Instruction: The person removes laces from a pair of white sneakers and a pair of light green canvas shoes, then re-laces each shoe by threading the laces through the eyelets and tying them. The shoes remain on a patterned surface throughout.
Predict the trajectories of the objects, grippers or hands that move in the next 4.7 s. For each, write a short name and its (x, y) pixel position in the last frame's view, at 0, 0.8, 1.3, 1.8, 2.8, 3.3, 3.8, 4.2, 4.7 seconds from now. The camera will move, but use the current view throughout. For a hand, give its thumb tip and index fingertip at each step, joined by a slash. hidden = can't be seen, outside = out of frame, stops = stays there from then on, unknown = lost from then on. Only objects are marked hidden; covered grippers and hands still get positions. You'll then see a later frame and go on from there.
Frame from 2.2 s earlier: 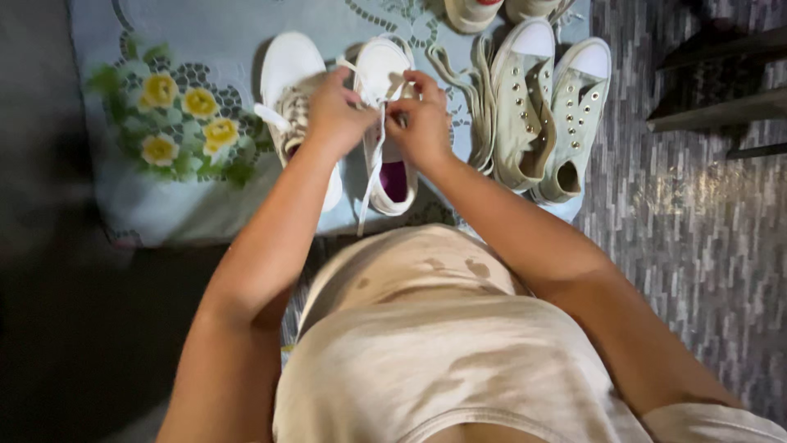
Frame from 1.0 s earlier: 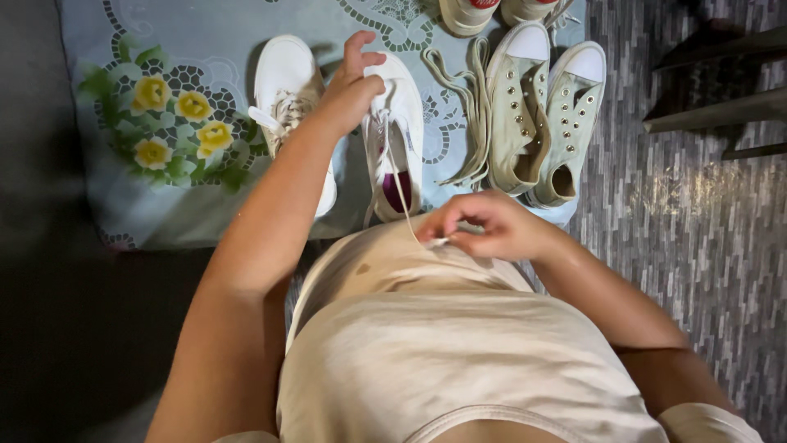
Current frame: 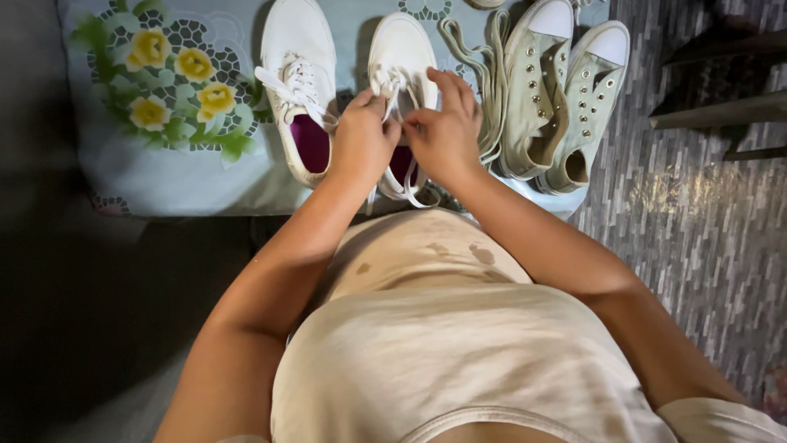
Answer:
white shoelace: (393, 101) (402, 125) (400, 134) (401, 134) (418, 102) (404, 133) (410, 105) (414, 88) (419, 83)
left hand: (392, 120)/(383, 92) (399, 125)/(380, 99) (389, 146)/(381, 141) (395, 147)/(389, 148) (414, 180)/(398, 180) (422, 56)/(420, 55) (399, 119)/(395, 115) (396, 120)/(394, 115) (397, 118)/(392, 109)
right hand: (408, 132)/(409, 125) (418, 177)/(422, 173) (423, 160)/(416, 157) (405, 150)/(405, 139) outside/(606, 23) (584, 2)/(571, 15) unknown

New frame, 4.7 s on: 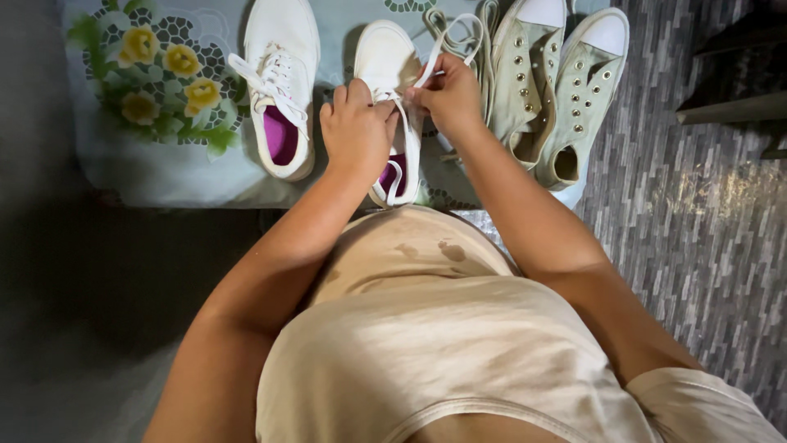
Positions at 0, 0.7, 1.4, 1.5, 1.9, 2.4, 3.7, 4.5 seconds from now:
white canvas sneaker: (396, 113) (402, 103) (393, 120) (389, 123) (407, 101) (407, 94) (415, 102) (415, 102)
white shoelace: (418, 84) (412, 71) (424, 106) (421, 108) (417, 118) (424, 181) (404, 146) (416, 130)
left hand: (395, 118)/(390, 110) (390, 97)/(387, 95) (391, 122)/(385, 119) (390, 114)/(381, 110) (407, 211)/(397, 209) (389, 413)/(380, 395) (385, 134)/(372, 137) (409, 90)/(416, 86)
right hand: (409, 91)/(421, 75) (414, 92)/(419, 83) (397, 132)/(408, 138) (399, 137)/(408, 138) (422, 106)/(432, 114) (423, 96)/(434, 107) (400, 166)/(409, 160) (445, 166)/(432, 172)

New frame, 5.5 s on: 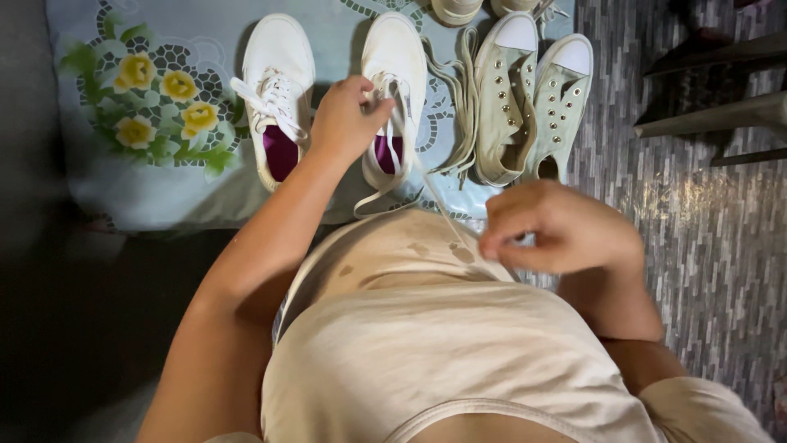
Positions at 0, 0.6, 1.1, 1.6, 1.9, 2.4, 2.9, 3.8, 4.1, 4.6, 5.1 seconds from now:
white shoelace: (409, 154) (424, 133) (410, 162) (428, 164) (409, 79) (395, 75) (398, 79) (402, 87) (398, 90) (394, 133) (387, 112)
left hand: (388, 103)/(371, 90) (380, 118)/(376, 105) (383, 120)/(381, 92) (425, 183)/(421, 177) (395, 77)/(405, 75) (373, 96)/(376, 86) (383, 107)/(381, 99) (383, 105)/(381, 94) (378, 113)/(379, 102) (322, 255)/(309, 260) (364, 146)/(355, 142)
right hand: (494, 255)/(488, 255) (529, 224)/(509, 221) (523, 212)/(496, 206) (466, 140)/(461, 128) (465, 48)/(463, 50) (415, 81)/(417, 70) (412, 73)/(421, 65) (401, 106)/(421, 108) (401, 118)/(408, 127) (405, 115)/(411, 125) (413, 84)/(407, 85)

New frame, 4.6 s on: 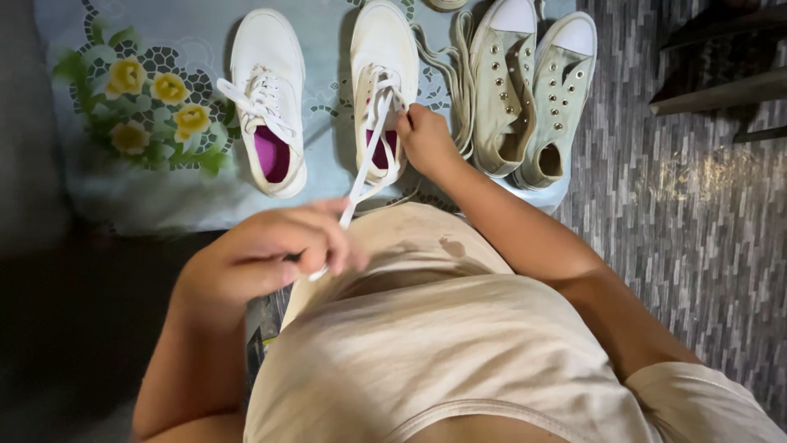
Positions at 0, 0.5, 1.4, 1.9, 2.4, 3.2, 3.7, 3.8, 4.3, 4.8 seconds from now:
white shoelace: (375, 141) (378, 114) (380, 83) (383, 73) (383, 79) (375, 87) (382, 99) (381, 105) (370, 121) (367, 114)
left hand: (305, 268)/(292, 272) (355, 149)/(346, 145) (378, 106)/(376, 97) (384, 110)/(382, 100) (382, 107)/(380, 100) (379, 118)/(377, 112) (376, 97)/(369, 95) (379, 79)/(377, 75) (378, 85)/(375, 59) (372, 85)/(367, 77)
right hand: (400, 114)/(407, 124) (406, 83)/(400, 84) (395, 87)/(388, 75) (395, 77)/(406, 72) (392, 84)/(399, 87) (389, 103)/(403, 107) (400, 84)/(397, 84) (395, 82)/(394, 82) (382, 88)/(382, 88) (381, 86)/(385, 83)

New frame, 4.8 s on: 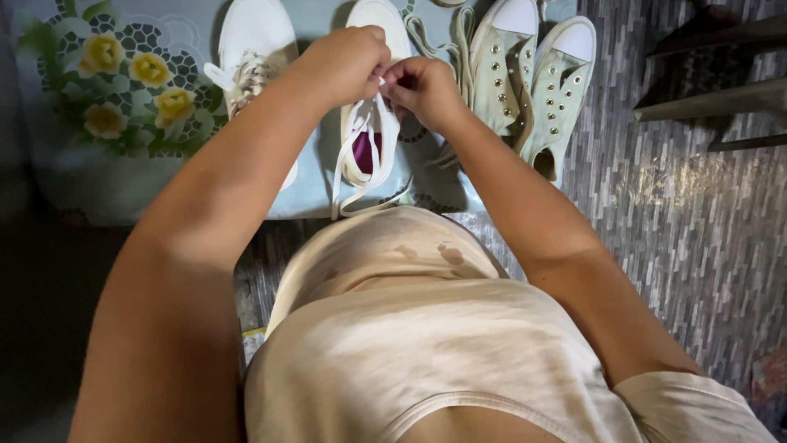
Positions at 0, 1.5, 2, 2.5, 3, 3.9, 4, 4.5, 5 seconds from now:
white canvas sneaker: (371, 98) (381, 92) (384, 92) (393, 101) (395, 100) (385, 156) (381, 151) (361, 139) (361, 139)
white shoelace: (371, 117) (378, 92) (379, 92) (398, 93) (397, 88) (340, 188) (338, 181) (342, 164) (360, 81)
left hand: (375, 85)/(371, 77) (383, 143)/(373, 140) (372, 104)/(361, 89) (380, 116)/(376, 105) (386, 107)/(380, 98) (466, 52)/(452, 56) (456, 50)/(442, 55) (431, 44)/(441, 39) (357, 30)/outside
right hand: (385, 87)/(389, 84) (386, 119)/(398, 110) (387, 112)/(405, 97) (404, 140)/(397, 123) (397, 149)/(403, 139) (398, 93)/(405, 64) (404, 80)/(413, 57) (396, 113)/(393, 101) (377, 70)/outside

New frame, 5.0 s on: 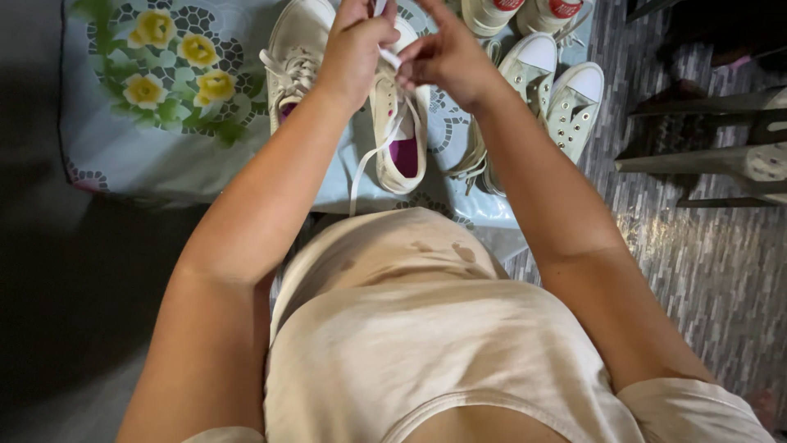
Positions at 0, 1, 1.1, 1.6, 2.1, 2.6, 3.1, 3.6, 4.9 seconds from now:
white canvas sneaker: (398, 111) (404, 103) (404, 101) (410, 107) (407, 107) (412, 105) (413, 105) (414, 101) (415, 113)
white shoelace: (390, 80) (392, 82) (391, 78) (396, 95) (417, 137) (414, 135) (407, 118) stops
left hand: (394, 33)/(394, 5) (390, 83)/(380, 46) (393, 87)/(379, 48) (407, 121)/(374, 36) (392, 109)/(358, 45) (404, 94)/(401, 84) (404, 108)/(401, 96) (387, 133)/(384, 121) (400, 108)/(398, 98)
right hand: (407, 71)/outside (406, 113)/(404, 101) (406, 112)/(404, 98) (411, 123)/(412, 109) (483, 222)/(481, 224) (437, 147)/(436, 144) (413, 157)/(420, 146) (431, 144)/(445, 138) (416, 99)/(423, 92)

